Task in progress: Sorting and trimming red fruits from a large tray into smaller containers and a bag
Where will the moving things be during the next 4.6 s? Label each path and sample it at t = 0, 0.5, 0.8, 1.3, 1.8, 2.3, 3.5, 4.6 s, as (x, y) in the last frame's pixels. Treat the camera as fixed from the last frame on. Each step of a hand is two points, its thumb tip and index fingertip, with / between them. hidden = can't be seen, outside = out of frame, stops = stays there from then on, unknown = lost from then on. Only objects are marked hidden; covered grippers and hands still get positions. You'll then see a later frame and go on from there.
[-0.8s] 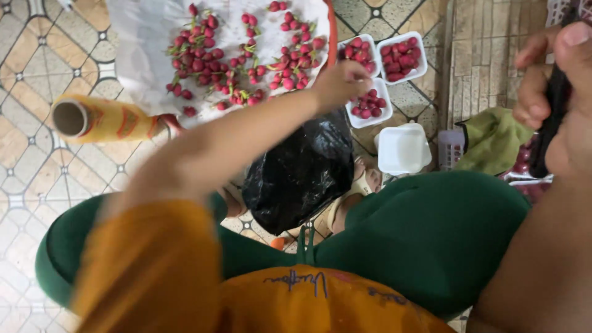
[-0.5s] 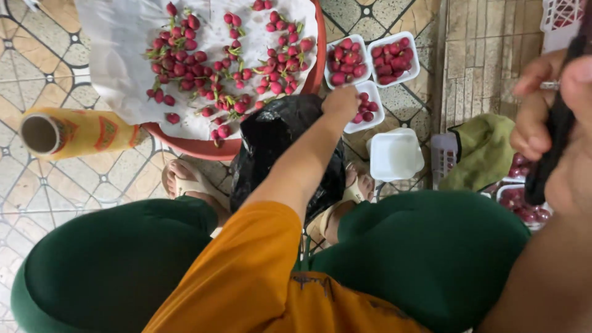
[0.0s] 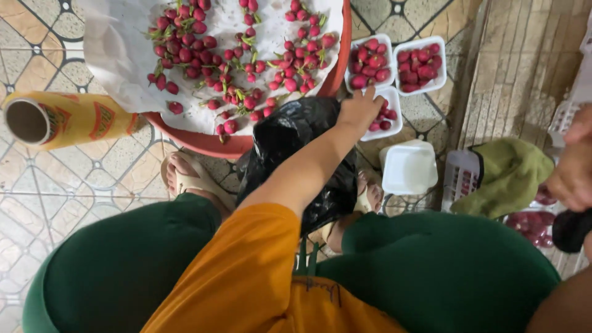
black utility knife: (579, 212) (552, 229) (531, 228) (562, 197) (434, 215) (322, 250) (314, 240) (285, 280)
red radish with long green stem: hidden hidden hidden (286, 7) (250, 169) (240, 252) (233, 259) (244, 266)
left hand: (372, 112)/(376, 101) (278, 32)/(285, 6) (281, 23)/(289, 8) (288, 12)/outside (266, 146)/(274, 145) (241, 268)/(235, 236) (235, 288)/(239, 228) (257, 292)/(249, 247)

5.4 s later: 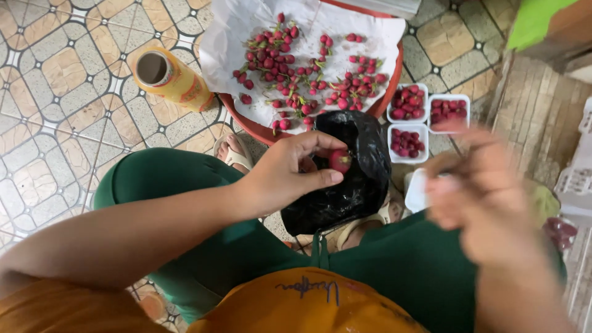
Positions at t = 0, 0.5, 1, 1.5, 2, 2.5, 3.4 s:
black utility knife: (446, 176) outside outside outside (573, 249) (563, 166) (447, 139)
red radish with long green stem: (339, 161) (426, 146) (429, 136) (419, 134) (419, 134) (419, 134) hidden
small red radish: (359, 38) (359, 38) (359, 38) (359, 38) (357, 44) (355, 50) (338, 140)
left hand: (341, 178)/(346, 152) (419, 156)/(420, 145) (424, 142)/(426, 144) (401, 87)/(412, 86) (347, 54)/(353, 51) (359, 51)/(359, 51) (331, 142)/(350, 131)
right hand: (442, 188)/(448, 133) outside unknown

